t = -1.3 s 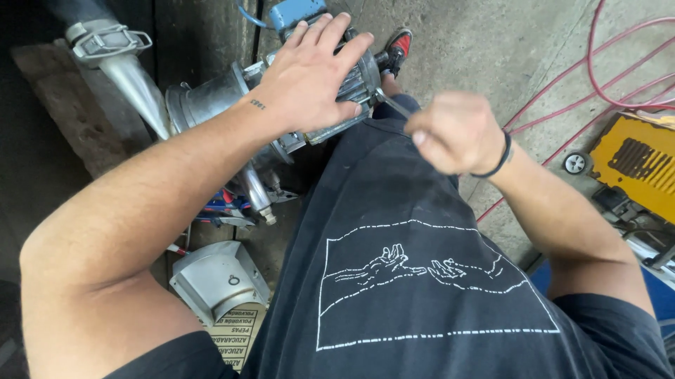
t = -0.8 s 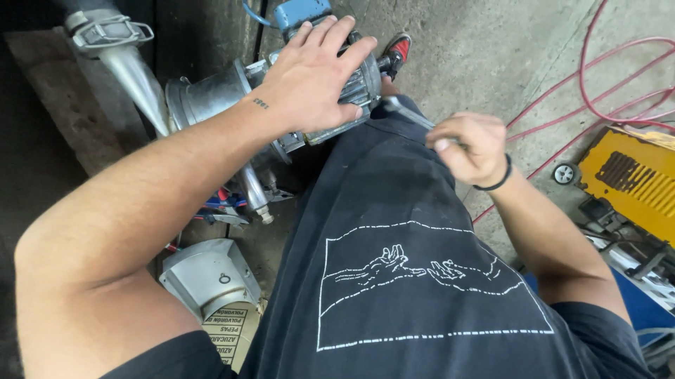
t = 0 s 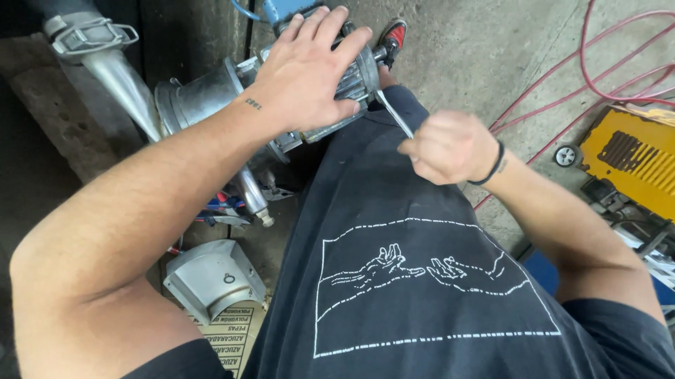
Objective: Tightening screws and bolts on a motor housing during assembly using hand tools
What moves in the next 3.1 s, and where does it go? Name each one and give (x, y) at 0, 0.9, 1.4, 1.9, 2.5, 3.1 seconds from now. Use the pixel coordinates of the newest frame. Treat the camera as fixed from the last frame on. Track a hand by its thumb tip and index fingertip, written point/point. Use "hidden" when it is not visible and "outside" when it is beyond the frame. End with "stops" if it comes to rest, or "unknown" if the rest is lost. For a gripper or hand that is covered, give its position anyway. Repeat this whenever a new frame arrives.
left hand: (356, 110)/(367, 33) (351, 108)/(346, 15) (360, 112)/(338, 26) (352, 112)/(331, 31) stops

